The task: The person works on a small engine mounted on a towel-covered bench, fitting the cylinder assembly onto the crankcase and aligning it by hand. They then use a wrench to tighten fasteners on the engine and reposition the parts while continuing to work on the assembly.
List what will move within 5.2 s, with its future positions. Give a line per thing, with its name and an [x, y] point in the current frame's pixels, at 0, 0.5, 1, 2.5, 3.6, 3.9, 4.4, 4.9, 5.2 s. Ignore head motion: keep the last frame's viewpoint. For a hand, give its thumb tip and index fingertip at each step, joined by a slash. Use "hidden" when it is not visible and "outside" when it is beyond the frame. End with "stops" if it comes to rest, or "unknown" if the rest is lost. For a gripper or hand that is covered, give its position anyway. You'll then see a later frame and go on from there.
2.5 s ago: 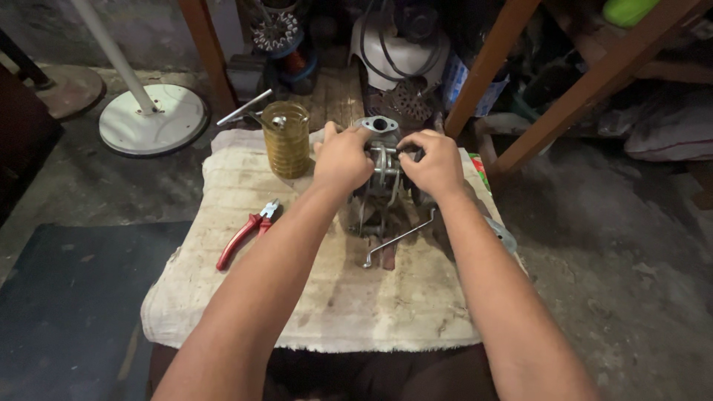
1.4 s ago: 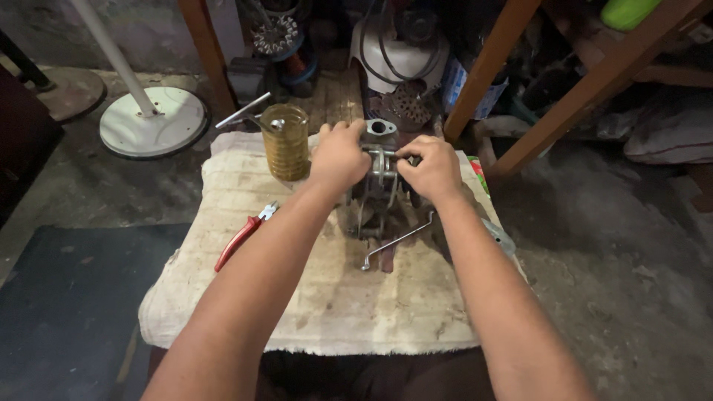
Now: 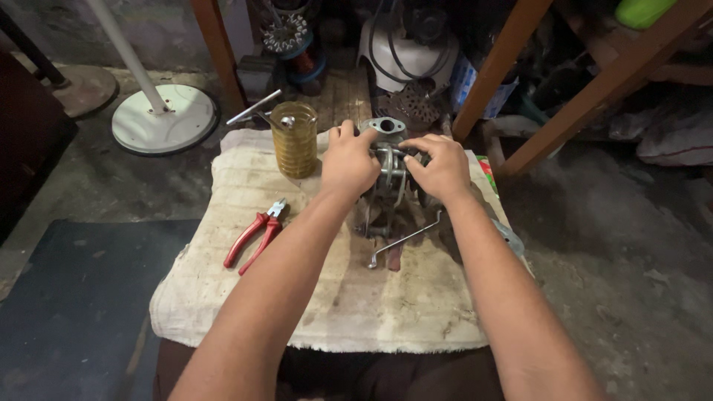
silver offset ring wrench: [405, 237] [405, 237] [405, 237] [402, 238] [453, 122] [449, 120] stops
left hand: [370, 159]/[375, 137] [370, 157]/[371, 136] [370, 158]/[370, 134] [368, 177]/[373, 148] [362, 172]/[359, 134] [365, 169]/[369, 143] [366, 174]/[369, 146] [376, 178]/[372, 145] [390, 222]/[399, 135]
right hand: [406, 160]/[403, 145] [410, 157]/[408, 142] [425, 146]/[424, 135] [407, 248]/[399, 235] [467, 111]/[446, 106] [457, 107]/[440, 114] [455, 94]/[437, 121] [443, 97]/[438, 123] [436, 94]/[433, 120]

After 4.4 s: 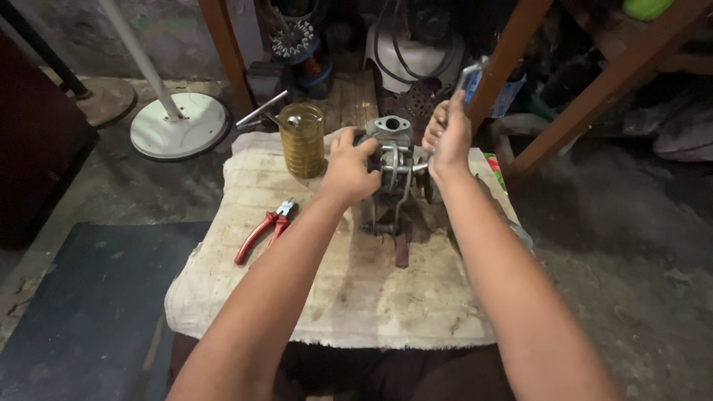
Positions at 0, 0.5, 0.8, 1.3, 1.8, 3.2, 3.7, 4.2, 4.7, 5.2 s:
left hand: [373, 175]/[377, 147] [384, 178]/[379, 145] [398, 221]/[406, 135] [418, 198]/[405, 142] [409, 195]/[401, 144] [418, 192]/[405, 146] [419, 194]/[405, 144] [399, 221]/[395, 137] [414, 207]/[402, 140] [423, 189]/[406, 141]
right hand: [461, 92]/[444, 120] [448, 95]/[445, 122] [442, 93]/[439, 119] [450, 93]/[433, 118] [493, 40]/[460, 59] [496, 52]/[483, 80] [492, 49]/[479, 75] [466, 33]/[448, 60] [495, 46]/[465, 76] [496, 53]/[470, 87]

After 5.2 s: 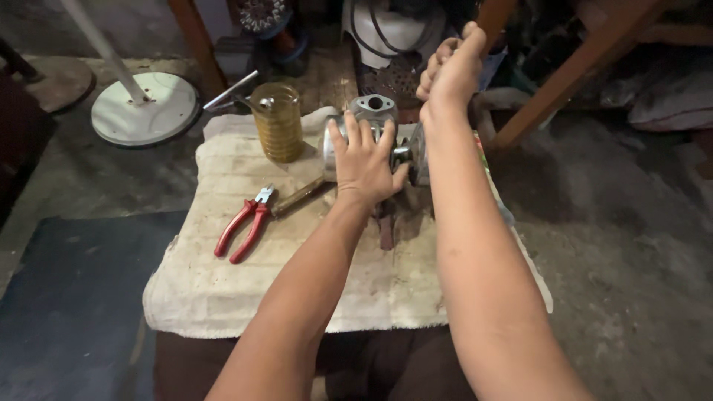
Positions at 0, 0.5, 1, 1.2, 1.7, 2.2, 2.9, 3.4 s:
silver offset ring wrench: [431, 100] [433, 103] [433, 107] [432, 109] [434, 126] [437, 150] [446, 160] [428, 162]
left hand: [406, 169]/[387, 120] [403, 165]/[393, 121] [403, 167]/[394, 119] [403, 164]/[392, 116] [400, 162]/[389, 118] [399, 162]/[387, 110] [388, 189]/[400, 125] [379, 188]/[380, 117]
right hand: [477, 24]/[451, 61] [472, 28]/[448, 67] [473, 34]/[451, 75] [472, 39]/[448, 81] [472, 79]/[447, 114] [468, 130]/[441, 152] [490, 160]/[457, 165] [469, 161]/[429, 164]

